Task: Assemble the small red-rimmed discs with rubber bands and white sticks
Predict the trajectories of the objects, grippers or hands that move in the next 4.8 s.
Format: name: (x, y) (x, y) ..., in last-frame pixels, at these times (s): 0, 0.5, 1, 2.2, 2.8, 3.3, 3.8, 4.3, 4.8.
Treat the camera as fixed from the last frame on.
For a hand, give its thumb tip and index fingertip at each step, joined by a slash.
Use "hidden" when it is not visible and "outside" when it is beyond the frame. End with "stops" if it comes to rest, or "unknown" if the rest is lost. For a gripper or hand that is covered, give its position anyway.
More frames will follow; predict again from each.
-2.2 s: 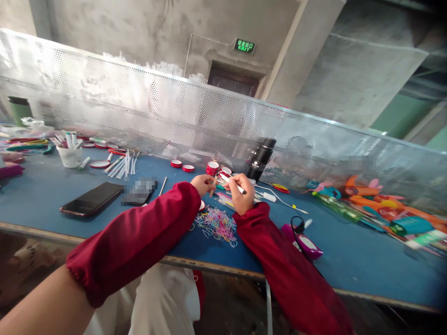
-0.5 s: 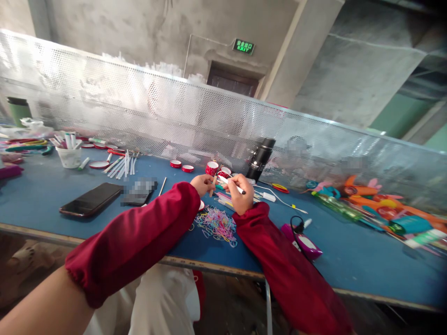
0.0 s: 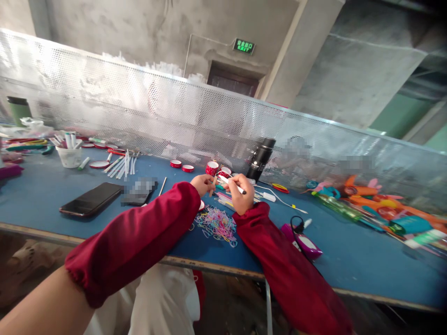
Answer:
white marker pen with black end: (233, 185) (232, 185) (231, 186) (239, 171) (238, 176) (230, 176) (225, 180) (225, 181) (226, 184)
thin wooden stick: (213, 185) (213, 186) (213, 187) (205, 175) (206, 175) (207, 175) (202, 170) (208, 174) (207, 176)
left hand: (217, 188)/(218, 184) (215, 188)/(218, 186) (216, 190)/(218, 186) (208, 173)/(208, 175) unknown
right hand: (230, 180)/(229, 185) (229, 180)/(228, 185) (228, 181)/(227, 185) (231, 179)/(229, 172) (222, 180)/(227, 181) (220, 183)/(219, 186) (211, 193)/(216, 184) (215, 194)/(217, 183) (214, 191)/(220, 186)

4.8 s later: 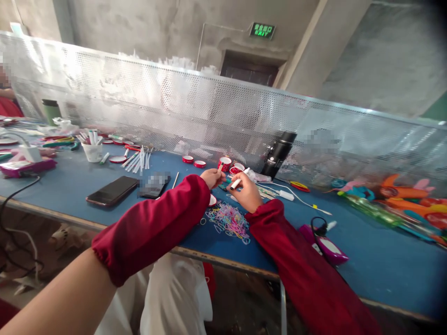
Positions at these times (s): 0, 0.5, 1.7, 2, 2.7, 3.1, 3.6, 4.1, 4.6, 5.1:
white marker pen with black end: (240, 180) (242, 177) (242, 179) (241, 178) (241, 179) (250, 176) (244, 179) stops
thin wooden stick: (219, 171) (222, 174) (225, 173) (224, 173) (223, 177) (223, 179) (226, 182) stops
left hand: (224, 173)/(225, 175) (225, 175)/(229, 177) (229, 176)/(231, 178) (227, 178)/(231, 178) (226, 177)/(228, 179) (228, 182)/(228, 181) (231, 187)/(230, 186) stops
right hand: (227, 187)/(233, 181) (226, 184)/(235, 182) (227, 184)/(234, 180) (227, 184)/(234, 180) (230, 179)/(233, 178) (250, 173)/(243, 170) (240, 176)/(240, 178) (242, 174)/(241, 177) stops

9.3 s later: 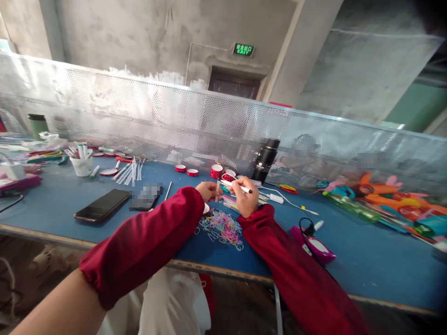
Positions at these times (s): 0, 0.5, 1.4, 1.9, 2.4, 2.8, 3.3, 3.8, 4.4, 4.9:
thin wooden stick: (217, 191) (217, 190) (211, 181) (213, 179) (218, 182) (225, 183) (223, 182) (224, 181) (224, 182) (222, 177)
left hand: (221, 194)/(222, 193) (219, 192)/(221, 193) (214, 182)/(218, 185) (215, 182)/(215, 184) (221, 184)/(223, 184) (229, 181)/(228, 185) (228, 183)/(227, 184) stops
right hand: (234, 182)/(233, 186) (236, 179)/(235, 180) (237, 178)/(233, 178) (230, 182)/(231, 178) (227, 185)/(231, 181) (228, 185)/(231, 182) (226, 185)/(231, 182) (227, 183)/(233, 181) (225, 184)/(231, 183) (223, 185)/(229, 182)

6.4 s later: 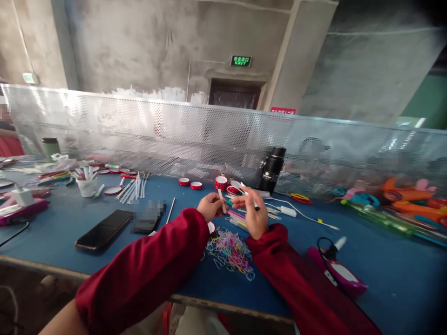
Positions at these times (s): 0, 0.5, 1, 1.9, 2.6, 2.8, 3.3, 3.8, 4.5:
white marker pen with black end: (250, 199) (242, 204) (244, 203) (243, 203) (243, 205) (243, 204) (243, 203) (246, 203) (247, 203)
left hand: (227, 199)/(224, 199) (229, 210)/(227, 202) (228, 210)/(226, 205) (228, 207)/(228, 205) (230, 209)/(228, 207) stops
right hand: (248, 194)/(240, 189) (236, 201)/(235, 201) (238, 199)/(238, 204) (236, 200)/(237, 198) (237, 199)/(238, 204) (237, 199)/(238, 204) (238, 198)/(239, 202) stops

